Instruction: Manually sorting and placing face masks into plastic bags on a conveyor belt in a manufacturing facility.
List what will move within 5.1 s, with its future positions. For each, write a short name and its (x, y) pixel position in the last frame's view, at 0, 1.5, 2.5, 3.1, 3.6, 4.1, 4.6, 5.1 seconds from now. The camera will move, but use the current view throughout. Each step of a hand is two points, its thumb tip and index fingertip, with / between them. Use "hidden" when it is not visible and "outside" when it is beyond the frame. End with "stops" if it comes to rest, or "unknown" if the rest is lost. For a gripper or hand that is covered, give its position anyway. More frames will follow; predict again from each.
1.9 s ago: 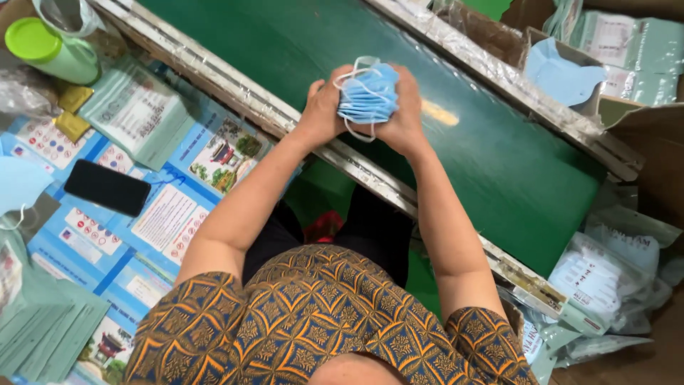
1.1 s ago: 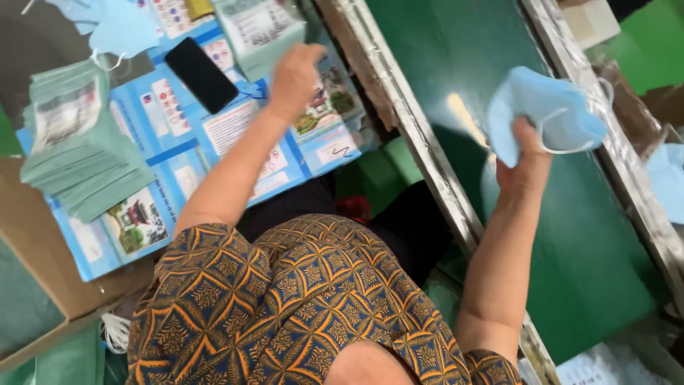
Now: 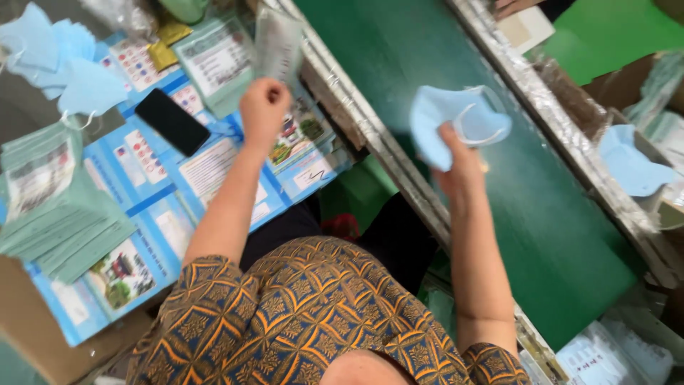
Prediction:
pale green printed plastic bag: (277, 45) (394, 195) (381, 172) outside outside outside outside hidden
left hand: (287, 92)/(282, 95) (406, 188)/(408, 177) (371, 144)/(369, 141) (380, 100)/(380, 95) (416, 76)/(419, 70) (420, 70)/(423, 65) (390, 44)/(396, 29) outside
right hand: (442, 129)/(446, 117) (403, 208)/(406, 200) (474, 199)/(479, 189) (614, 233)/(605, 221) (469, 92)/(468, 95) (457, 98)/(460, 106) (426, 114)/(435, 121) (439, 121)/(443, 123)

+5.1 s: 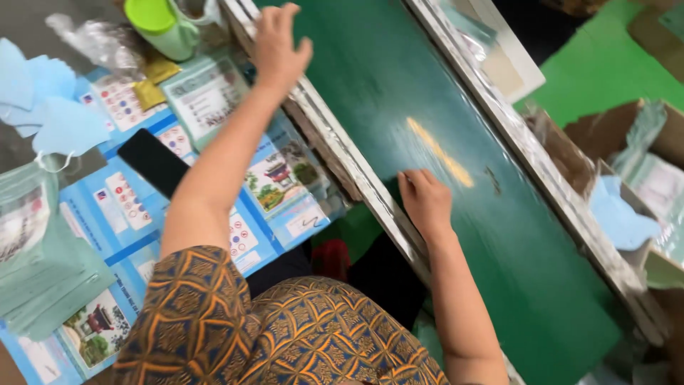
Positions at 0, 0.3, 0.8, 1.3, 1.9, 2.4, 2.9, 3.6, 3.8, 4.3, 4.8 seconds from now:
stack of blue face masks: hidden hidden outside outside (402, 73) (454, 128) (437, 142) (437, 150) (442, 159) (483, 144) (457, 154)
pale green printed plastic bag: (208, 102) (208, 102) (208, 102) (208, 102) (208, 102) (208, 102) (208, 102) (208, 102) (208, 102) (213, 115) (215, 96)
left hand: (300, 40)/(291, 8) (315, 36)/outside (294, 6)/outside outside (392, 140)/(403, 79) (418, 154)/(435, 102) (411, 157)/(420, 116) (415, 173)/(422, 133) (416, 175)/(430, 147) (242, 142)/(245, 133) (227, 120)/(223, 124)
right hand: (397, 176)/(402, 177) (400, 176)/(405, 178) (400, 175)/(405, 177) (402, 175)/(406, 178) (405, 172)/(409, 176) (440, 157)/(460, 137) (423, 159)/(451, 138) (417, 175)/(456, 140) (424, 179)/(454, 145) (465, 152)/(463, 142) (450, 159)/(443, 150)

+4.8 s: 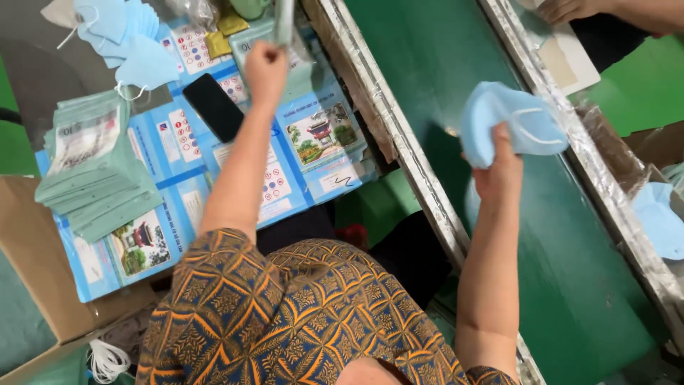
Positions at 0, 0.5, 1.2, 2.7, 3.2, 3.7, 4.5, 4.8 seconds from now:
stack of blue face masks: (511, 123) (494, 139) (433, 182) hidden hidden hidden hidden hidden
stack of blue face masks: hidden hidden hidden hidden outside outside (517, 165) (514, 156)
pale green printed plastic bag: (283, 24) (458, 88) (448, 184) outside stops
left hand: (287, 53)/(282, 56) (440, 125)/(431, 127) (458, 171)/(464, 160) outside outside outside (464, 155)/(509, 76) (478, 170)/(500, 121)
right hand: (504, 125)/(496, 119) (471, 149)/(480, 132) (434, 205)/(447, 194) (598, 222)/(594, 218) (496, 136)/(504, 130) (494, 141)/(500, 136) (503, 183)/(509, 167) (483, 170)/(537, 151)

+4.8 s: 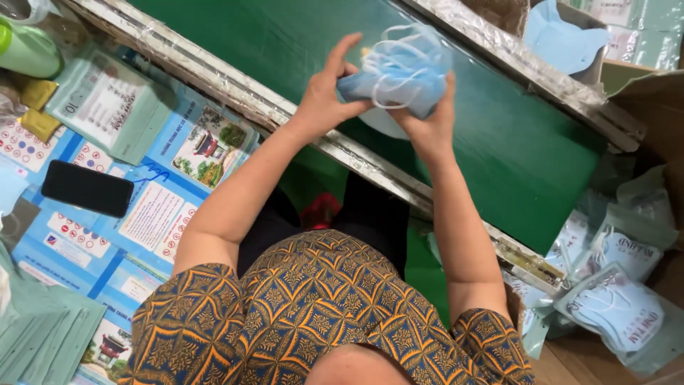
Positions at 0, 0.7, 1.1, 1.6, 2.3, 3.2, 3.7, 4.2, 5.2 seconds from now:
stack of blue face masks: (398, 80) (392, 84) (401, 128) (431, 66) (359, 106) (339, 160) (338, 168) (298, 146) hidden
pale green printed plastic bag: (110, 102) (110, 102) (110, 102) (105, 100) (293, 74) (335, 158) (339, 161) (300, 133) outside
left hand: (373, 116)/(365, 52) (380, 120)/(369, 76) (338, 136)/(359, 108) (130, 141)/(127, 131) (295, 104)/(288, 108) (335, 124)/(336, 121) (341, 146)/(340, 136) (276, 110)/(272, 104) (258, 14)/(258, 12)
right hand: (379, 111)/(415, 62) (375, 118)/(406, 78) (390, 118)/(398, 83) (420, 76)/(416, 78) (346, 121)/(350, 99) (355, 176)/(359, 160) (362, 138)/(368, 132) (404, 135)/(407, 133) (414, 71)/(405, 74)

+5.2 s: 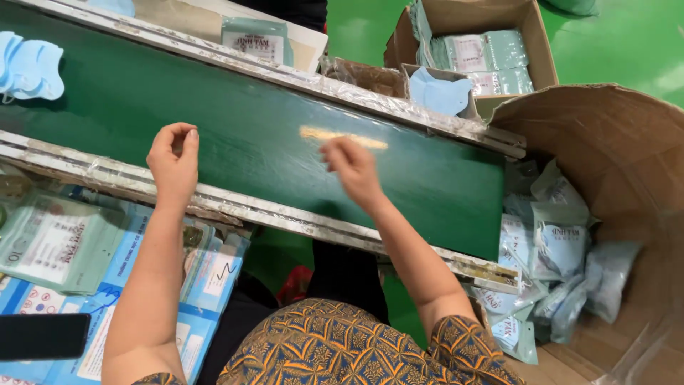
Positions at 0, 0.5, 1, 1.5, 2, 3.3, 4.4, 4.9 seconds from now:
stack of blue face masks: (29, 68) (29, 68) (29, 68) (29, 68) (29, 68) (177, 103) (304, 134) (324, 169)
left hand: (192, 132)/(191, 131) (66, 101)/(63, 100) (84, 104)/(72, 102) (73, 104)/(69, 96) (69, 107)/(62, 92) (217, 129)/(196, 102) (295, 168)/(282, 133) (295, 177)/(301, 160)
right hand: (336, 147)/(329, 150) (292, 165)/(296, 165) (295, 162)/(297, 161) (295, 159)/(298, 157) (295, 156)/(297, 155) (300, 160)/(299, 148) (300, 160)/(314, 128) (316, 163)/(310, 135)

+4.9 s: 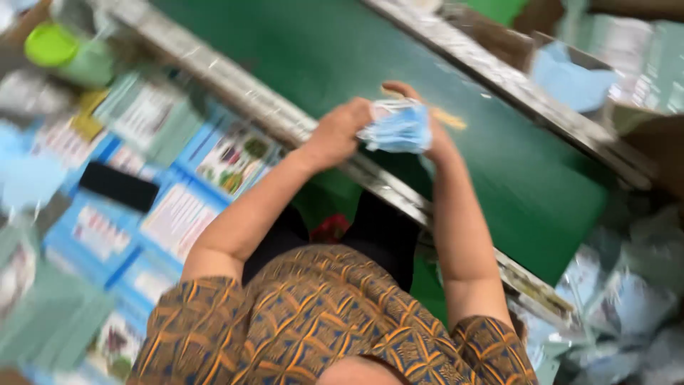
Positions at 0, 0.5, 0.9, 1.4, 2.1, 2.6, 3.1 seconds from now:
stack of blue face masks: (398, 126) (423, 63) (429, 74) (361, 132) (341, 193) (334, 200) (327, 208)
pale green printed plastic bag: (152, 118) (154, 92) (154, 76) (342, 98) (326, 196) (334, 186) (322, 187)
left hand: (365, 124)/(380, 108) (158, 124)/(157, 117) (149, 119)/(150, 120) (314, 124)/(306, 126) (319, 172)/(320, 164) (333, 185)/(333, 178) (325, 181)/(326, 176)
right hand: (391, 117)/(396, 84) (410, 76)/(409, 65) (412, 86)/(415, 74) (357, 150)/(354, 130) (346, 205)/(339, 188) (335, 197)/(351, 190) (339, 186)/(343, 180)

